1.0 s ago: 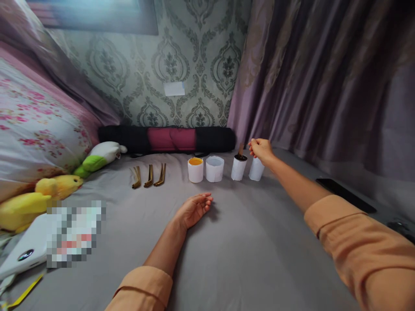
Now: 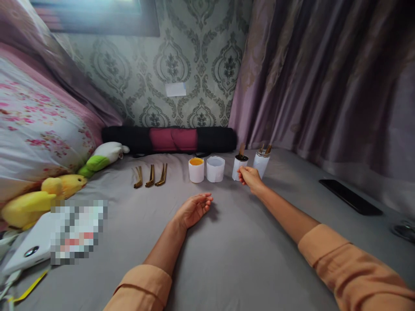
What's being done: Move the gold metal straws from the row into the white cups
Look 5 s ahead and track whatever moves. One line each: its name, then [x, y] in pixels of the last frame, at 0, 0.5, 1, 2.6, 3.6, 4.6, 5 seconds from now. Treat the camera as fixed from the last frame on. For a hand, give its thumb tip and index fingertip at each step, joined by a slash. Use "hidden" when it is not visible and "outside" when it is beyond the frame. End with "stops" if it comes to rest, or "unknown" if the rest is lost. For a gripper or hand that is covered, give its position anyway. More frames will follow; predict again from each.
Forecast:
left hand: [207, 197]/[210, 194] [206, 195]/[210, 194] [204, 192]/[206, 191] [174, 182]/[171, 183] [159, 180]/[159, 180] stops
right hand: [240, 168]/[238, 172] [220, 178]/[218, 184] stops

